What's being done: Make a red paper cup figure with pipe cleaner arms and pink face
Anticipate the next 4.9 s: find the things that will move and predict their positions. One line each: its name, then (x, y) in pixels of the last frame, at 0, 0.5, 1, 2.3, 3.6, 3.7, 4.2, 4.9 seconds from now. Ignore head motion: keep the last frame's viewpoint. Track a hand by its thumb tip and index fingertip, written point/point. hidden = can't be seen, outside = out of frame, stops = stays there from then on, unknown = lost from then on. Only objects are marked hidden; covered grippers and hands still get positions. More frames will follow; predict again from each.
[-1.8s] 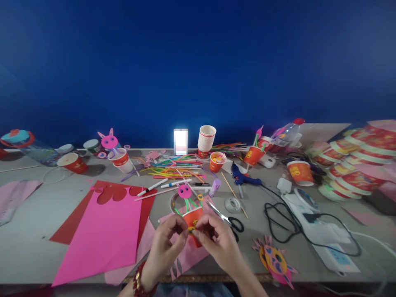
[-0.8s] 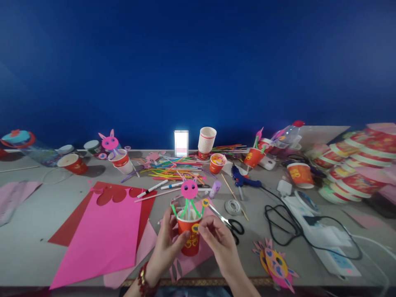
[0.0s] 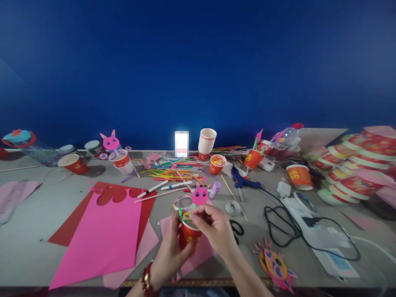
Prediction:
yellow paper circle with heart: (187, 216) (182, 211) (181, 211) (184, 216) (170, 208) (166, 206) (170, 209) (167, 211)
left hand: (194, 236)/(188, 212) (195, 239)/(189, 212) (194, 240)/(189, 213) (190, 245)/(189, 214) (188, 236)/(178, 211) (186, 234)/(175, 210) (173, 221)/(172, 207) (171, 213)/(171, 213)
right hand: (191, 214)/(191, 219) (186, 209)/(185, 214) (187, 209)/(186, 214) (185, 217)/(181, 217) (214, 226)/(217, 223) (209, 230)/(215, 221) (188, 243)/(190, 217) (187, 245)/(189, 218)

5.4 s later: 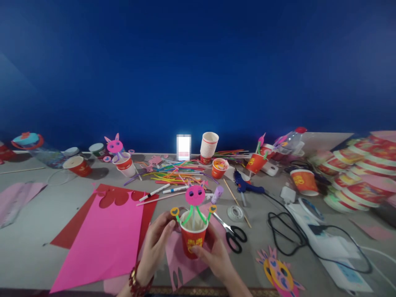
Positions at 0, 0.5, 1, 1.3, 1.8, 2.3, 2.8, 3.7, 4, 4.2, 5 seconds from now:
red cup figure with green arms and pink face: (194, 234) (204, 234) (198, 236) (191, 243) (200, 234) (190, 238) (187, 241) (148, 208) (113, 210) (168, 225) (190, 231)
yellow paper circle with heart: (174, 212) (187, 209) (179, 211) (170, 220) (182, 206) (173, 213) (169, 211) (116, 204) (70, 229) (145, 204) (170, 206)
left hand: (174, 222)/(178, 217) (163, 215)/(165, 202) (157, 219)/(154, 198) (173, 228)/(180, 211) (165, 221)/(163, 236) (192, 242)/(192, 222) (187, 240)/(189, 222) (143, 210)/(146, 199) (128, 212)/(106, 201) (166, 226)/(164, 208) (175, 222)/(173, 208)
right hand: (193, 247)/(194, 220) (207, 246)/(207, 219) (198, 249)/(204, 218) (192, 260)/(199, 218) (199, 246)/(208, 212) (189, 251)/(196, 218) (193, 246)/(196, 219) (189, 233)/(184, 228) (206, 224)/(201, 216) (207, 227)/(203, 219) (194, 233)/(193, 213)

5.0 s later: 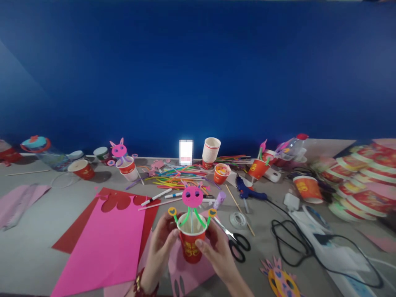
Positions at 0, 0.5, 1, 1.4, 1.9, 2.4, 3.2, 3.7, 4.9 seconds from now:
red cup figure with green arms and pink face: (192, 238) (190, 240) (191, 242) (190, 241) (190, 241) (190, 240) (172, 221) hidden (184, 218)
yellow paper circle with heart: (172, 211) (171, 216) (173, 215) (173, 215) (172, 216) (171, 215) (151, 205) hidden (168, 195)
left hand: (177, 228)/(175, 213) (173, 224)/(172, 218) (173, 225)/(174, 226) (172, 226)/(174, 227) (173, 227)/(174, 229) (191, 247)/(188, 219) (166, 218)/(169, 208) unknown
right hand: (197, 240)/(195, 219) (196, 244)/(192, 222) (198, 244)/(195, 223) (197, 243)/(193, 221) (196, 244)/(192, 222) (195, 244)/(196, 222) (183, 246)/(186, 224) (190, 237)/(189, 224) (186, 222)/(188, 208)

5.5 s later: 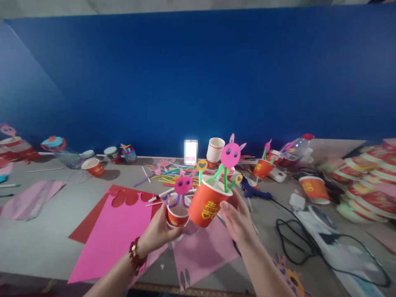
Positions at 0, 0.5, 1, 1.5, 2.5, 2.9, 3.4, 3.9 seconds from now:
red cup figure with green arms and pink face: (209, 200) (203, 198) (199, 205) (201, 203) (200, 207) (202, 209) (204, 211) (223, 204)
yellow paper circle with heart: (202, 165) (193, 166) (191, 171) (192, 170) (190, 173) (194, 177) (197, 186) (231, 171)
red cup figure with purple arms and pink face: (178, 214) (186, 223) (183, 224) (184, 227) (184, 228) (185, 229) (184, 229) (187, 225)
left hand: (185, 226)/(181, 201) (195, 237)/(190, 205) (194, 229)/(189, 206) (192, 235)/(191, 209) (193, 238)/(191, 209) (193, 239)/(190, 209) (192, 244)/(186, 206) (191, 239)/(188, 212)
right hand: (222, 201)/(218, 181) (211, 196)/(209, 181) (200, 209)/(206, 182) (203, 203)/(205, 188) (199, 212)/(206, 189) (202, 215)/(208, 188) (204, 222)/(206, 193) (225, 212)/(227, 187)

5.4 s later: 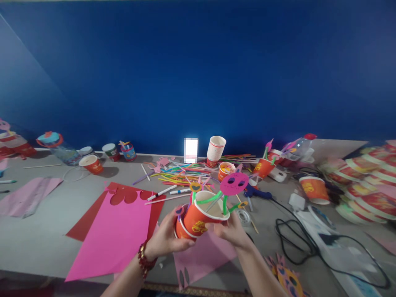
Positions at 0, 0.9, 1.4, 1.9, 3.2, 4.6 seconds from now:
red cup figure with green arms and pink face: (204, 213) (200, 211) (197, 209) (192, 204) (121, 154) (131, 161)
yellow paper circle with heart: (196, 186) (188, 178) (182, 179) (178, 174) (96, 145) (111, 152)
red cup figure with purple arms and pink face: hidden (185, 229) (184, 229) (185, 229) (125, 167) (135, 172)
right hand: (202, 223)/(201, 201) (199, 214)/(196, 199) (194, 214)/(190, 203) (199, 214)/(200, 194) (200, 223)/(200, 204) (200, 222)/(197, 210)

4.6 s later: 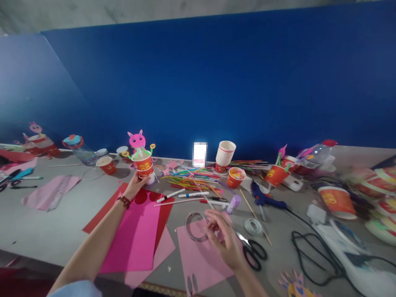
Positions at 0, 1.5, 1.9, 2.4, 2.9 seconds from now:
thin clear tape roll: (197, 226) (197, 226) (192, 220) (206, 217) (207, 217)
left hand: (150, 176)/(146, 170) (179, 223)/(185, 217) (185, 210)/(187, 209) (192, 209)/(194, 207) (177, 231)/(178, 230)
right hand: (209, 227)/(205, 215) (223, 217)/(218, 214) (220, 217)/(217, 216) (212, 221)/(210, 212) (214, 219)/(212, 215)

